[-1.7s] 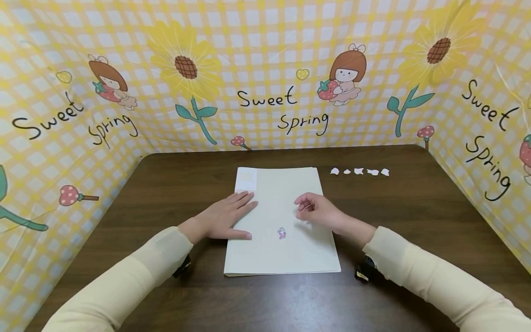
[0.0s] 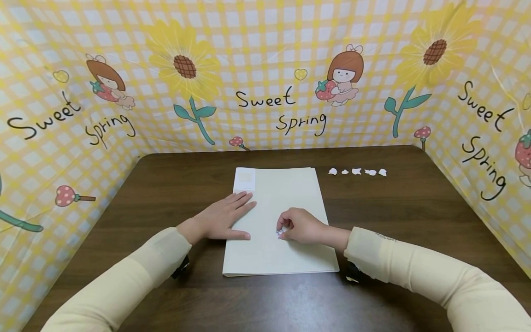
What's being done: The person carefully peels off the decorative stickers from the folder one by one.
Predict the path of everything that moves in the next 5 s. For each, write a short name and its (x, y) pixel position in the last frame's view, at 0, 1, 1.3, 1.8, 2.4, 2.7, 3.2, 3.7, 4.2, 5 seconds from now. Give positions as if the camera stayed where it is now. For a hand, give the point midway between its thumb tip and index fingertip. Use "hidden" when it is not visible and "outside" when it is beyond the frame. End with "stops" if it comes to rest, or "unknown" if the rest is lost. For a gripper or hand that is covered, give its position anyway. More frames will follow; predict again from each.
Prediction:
pink-purple cartoon sticker: (280, 233) (279, 233) (279, 231) (279, 233) (288, 224) (300, 210) (320, 188) (332, 182) stops
right hand: (270, 234) (270, 234) (271, 232) (271, 233) (281, 221) (292, 207) (313, 190) (324, 183) stops

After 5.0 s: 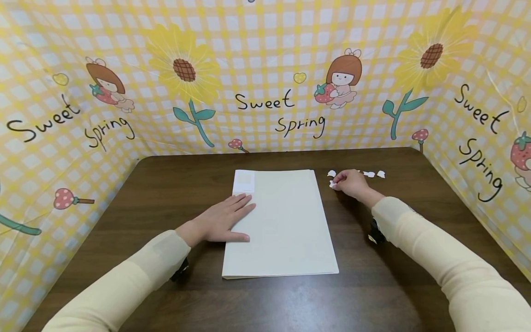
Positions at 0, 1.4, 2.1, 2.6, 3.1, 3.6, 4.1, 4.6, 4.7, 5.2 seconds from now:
right hand: (324, 185) (325, 182) (307, 197) (288, 217) (278, 227) (268, 232) unknown

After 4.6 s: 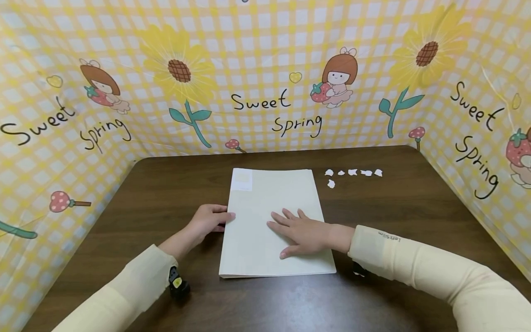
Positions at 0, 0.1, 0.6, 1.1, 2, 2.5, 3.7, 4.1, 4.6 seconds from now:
cream folder: (275, 219) (275, 219) (276, 218) (272, 215) (268, 213) (269, 208) (276, 202) (281, 195) (285, 198)
left hand: (225, 211) (225, 211) (227, 206) (227, 201) (227, 188) (225, 181) (253, 167) (260, 162) (272, 159)

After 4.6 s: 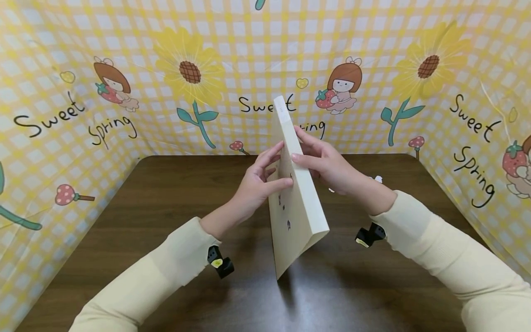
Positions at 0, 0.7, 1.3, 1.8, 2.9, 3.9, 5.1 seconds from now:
cream folder: (291, 197) (285, 210) (284, 221) (285, 223) (280, 223) (275, 223) (275, 224)
left hand: (279, 159) (286, 177) (278, 200) (263, 215) (247, 219) unknown
right hand: (283, 140) (297, 166) (307, 182) (312, 189) (309, 206) (307, 211) (298, 197)

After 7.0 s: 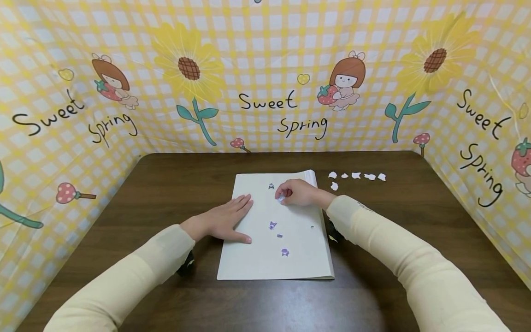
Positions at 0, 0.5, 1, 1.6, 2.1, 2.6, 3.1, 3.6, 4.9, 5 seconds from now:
pale blue cartoon sticker: (280, 198) (280, 198) (281, 199) (281, 197) (282, 200) (289, 199) (296, 197) (313, 191) (344, 186) (344, 186)
right hand: (270, 200) (271, 201) (271, 200) (272, 200) (275, 200) (281, 198) (288, 195) (306, 190) (334, 185) (334, 185)

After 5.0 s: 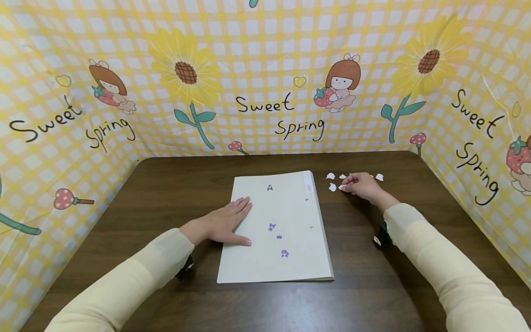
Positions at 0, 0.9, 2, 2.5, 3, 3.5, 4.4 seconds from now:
right hand: (332, 186) (333, 188) (315, 179) (293, 174) (272, 180) (261, 184) (261, 188)

